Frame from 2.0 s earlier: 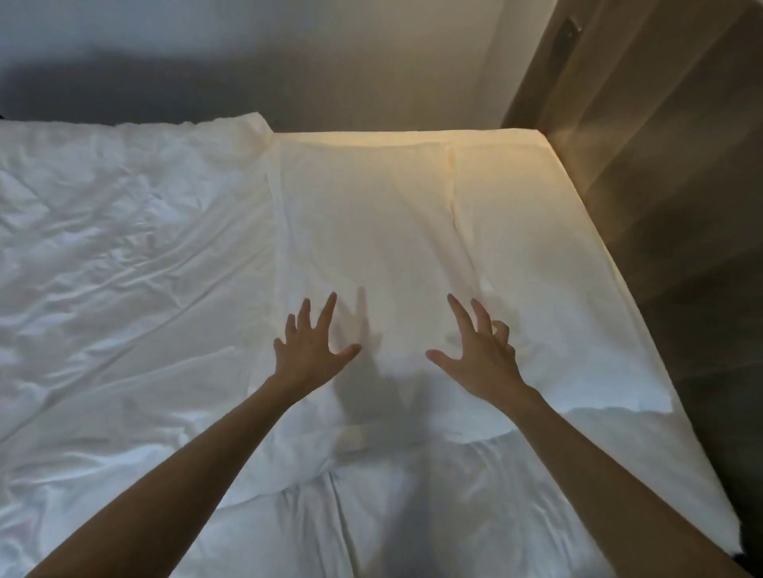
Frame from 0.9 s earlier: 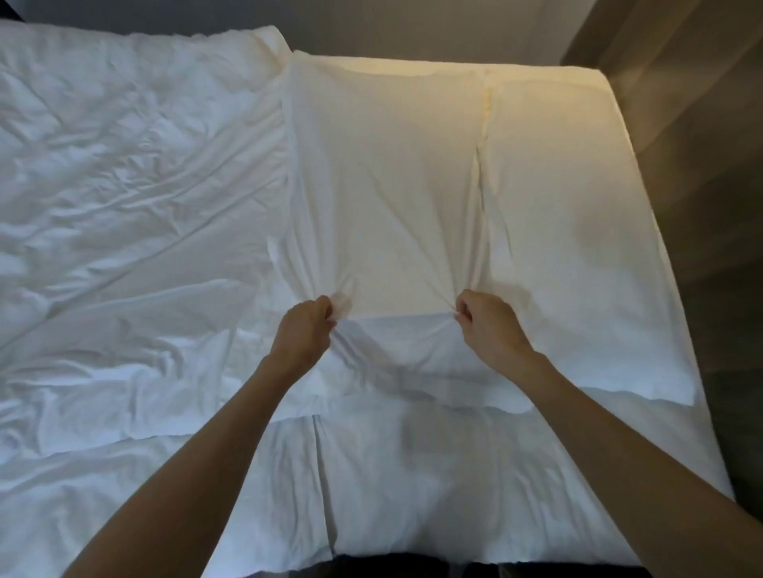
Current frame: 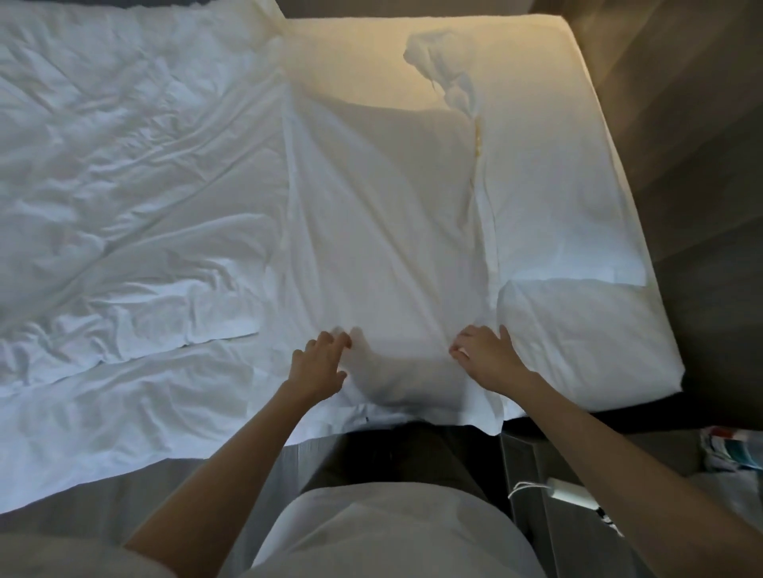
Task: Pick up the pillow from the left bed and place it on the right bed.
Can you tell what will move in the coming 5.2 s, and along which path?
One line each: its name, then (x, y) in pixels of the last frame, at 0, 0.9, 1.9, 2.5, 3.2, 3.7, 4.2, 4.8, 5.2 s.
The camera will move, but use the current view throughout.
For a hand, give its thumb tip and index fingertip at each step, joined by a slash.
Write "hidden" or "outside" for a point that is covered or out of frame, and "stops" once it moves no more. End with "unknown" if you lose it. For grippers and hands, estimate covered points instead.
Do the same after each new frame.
white pillow with gold lettering: (387, 262) (395, 248) (398, 275) (400, 389) outside outside outside outside outside
left hand: (343, 367)/(343, 342) (360, 222)/(309, 205) (305, 203)/(276, 199) (284, 290)/(274, 249) outside outside unknown
right hand: (457, 348)/(453, 352) (425, 231)/(476, 212) (464, 209)/(502, 198) (470, 485)/(575, 499) unknown

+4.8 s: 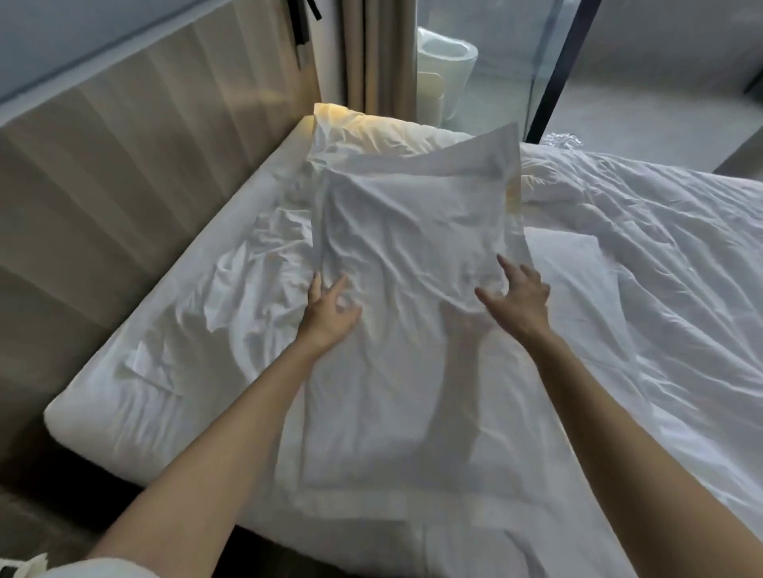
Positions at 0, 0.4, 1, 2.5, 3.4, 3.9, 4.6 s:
left hand: (359, 302)/(343, 275) (307, 309)/(294, 272) outside unknown
right hand: (477, 286)/(501, 256) (376, 307)/(376, 269) outside unknown

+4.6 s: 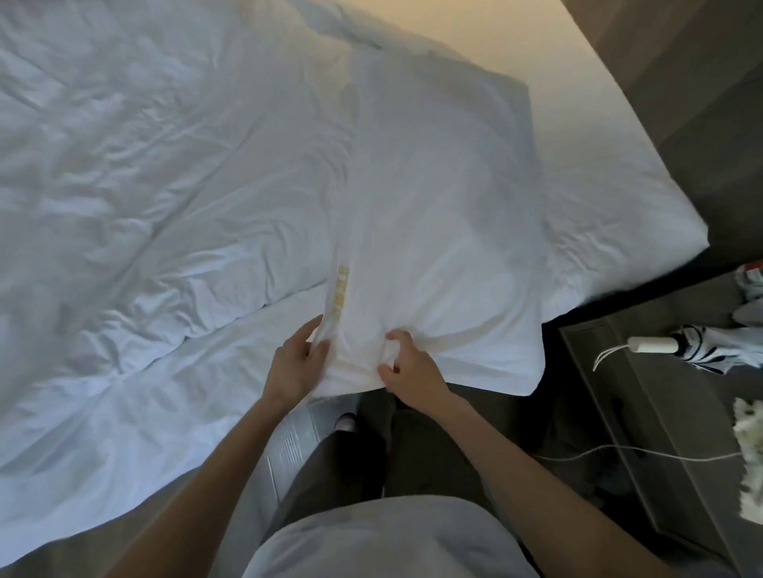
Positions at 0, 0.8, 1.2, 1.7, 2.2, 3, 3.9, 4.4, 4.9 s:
white pillow with gold lettering: (439, 226) (447, 217) (460, 193) (455, 190) (451, 215) (500, 430) outside hidden outside
left hand: (325, 337)/(324, 312) (405, 192)/(378, 172) (454, 155)/(401, 134) (435, 155)/(383, 142) (405, 162)/(370, 143) (436, 374)/(431, 300) unknown
right hand: (383, 365)/(385, 335) (501, 224)/(517, 197) (501, 172)/(533, 172) (491, 166)/(531, 158) (508, 166)/(552, 150) (582, 527)/(690, 553) unknown

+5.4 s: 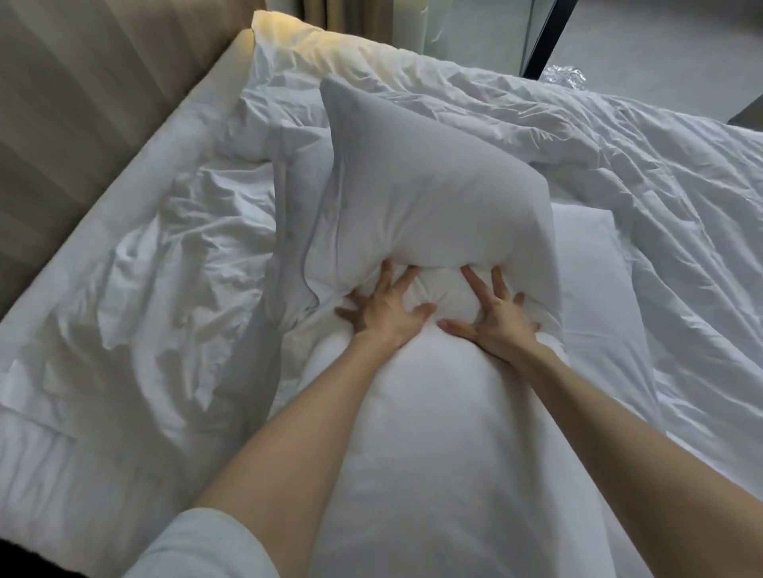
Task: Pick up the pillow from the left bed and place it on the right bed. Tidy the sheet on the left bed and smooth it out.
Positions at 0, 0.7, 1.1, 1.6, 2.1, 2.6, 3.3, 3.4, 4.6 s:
white pillow with gold lettering: (441, 322) (418, 389) (418, 389) (418, 389) hidden hidden hidden hidden hidden
left hand: (435, 302)/(412, 262) (376, 437)/(355, 392) outside unknown
right hand: (437, 323)/(465, 265) (443, 435)/(440, 373) outside unknown

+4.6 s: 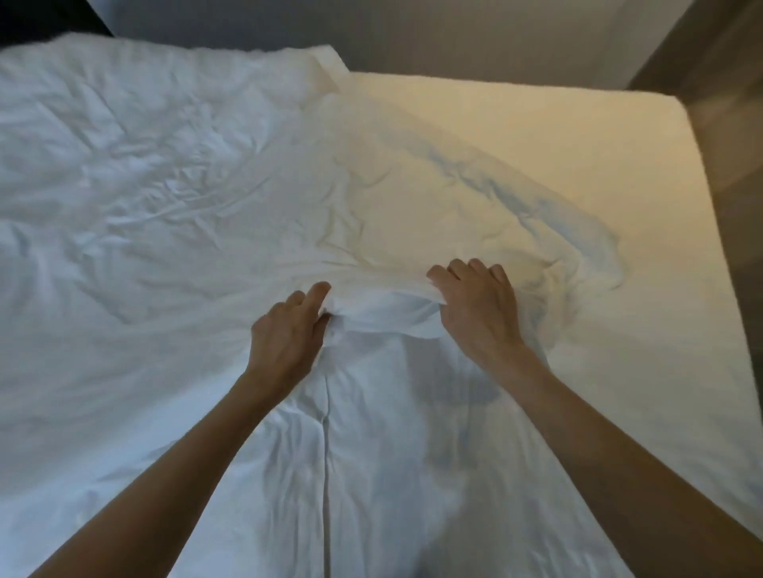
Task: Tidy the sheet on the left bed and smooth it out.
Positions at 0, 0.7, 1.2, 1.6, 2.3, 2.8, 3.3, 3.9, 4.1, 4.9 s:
white duvet sheet: (215, 220) (289, 202) (265, 257) (265, 257) (245, 285) (286, 425) (436, 559) (176, 268) stops
left hand: (327, 310)/(323, 285) (569, 69)/(568, 11) (406, 355)/(410, 318) (332, 442)/(353, 398) (335, 567)/(356, 462) outside outside outside outside outside
right hand: (454, 303)/(438, 283) (708, 61)/outside (497, 358)/(516, 340) (385, 442)/(422, 434) (396, 454)/(401, 437) outside outside outside outside outside

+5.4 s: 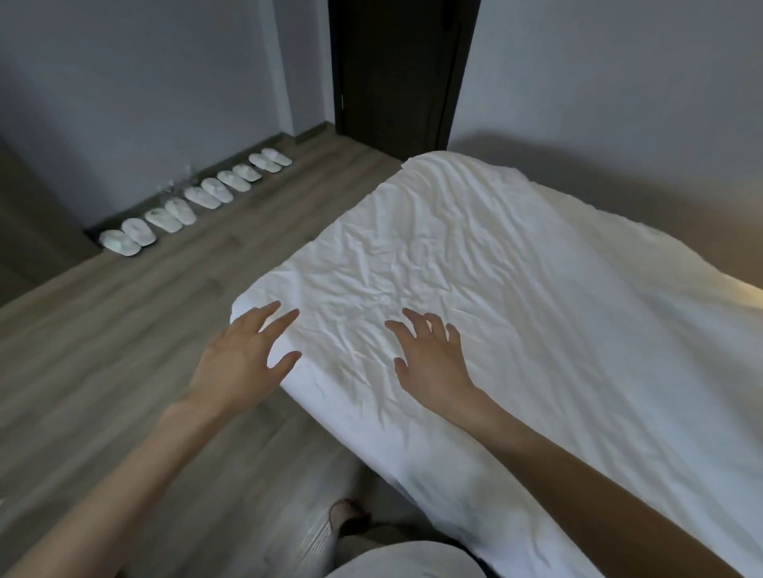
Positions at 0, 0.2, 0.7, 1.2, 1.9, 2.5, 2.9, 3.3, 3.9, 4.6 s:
white duvet sheet: (548, 328) (548, 328) (548, 328) (548, 328) (548, 328) (548, 328) (358, 233) (340, 201) (241, 154) (261, 105)
left hand: (298, 350)/(296, 304) (229, 308)/(225, 269) (115, 257)/(137, 241) (179, 198)/(202, 177) (265, 210)/(285, 217) (295, 258)/(310, 268) (291, 268)/(306, 278) (277, 245)/(293, 254) (159, 239)/(182, 257) (202, 152)/(219, 156)
right hand: (398, 356)/(389, 316) (317, 298)/(309, 264) (201, 264)/(210, 238) (221, 237)/(240, 219) (256, 276)/(279, 287) (273, 281)/(264, 324) (267, 294)/(261, 302) (247, 256)/(245, 270) (114, 231)/(123, 243) (167, 176)/(183, 177)

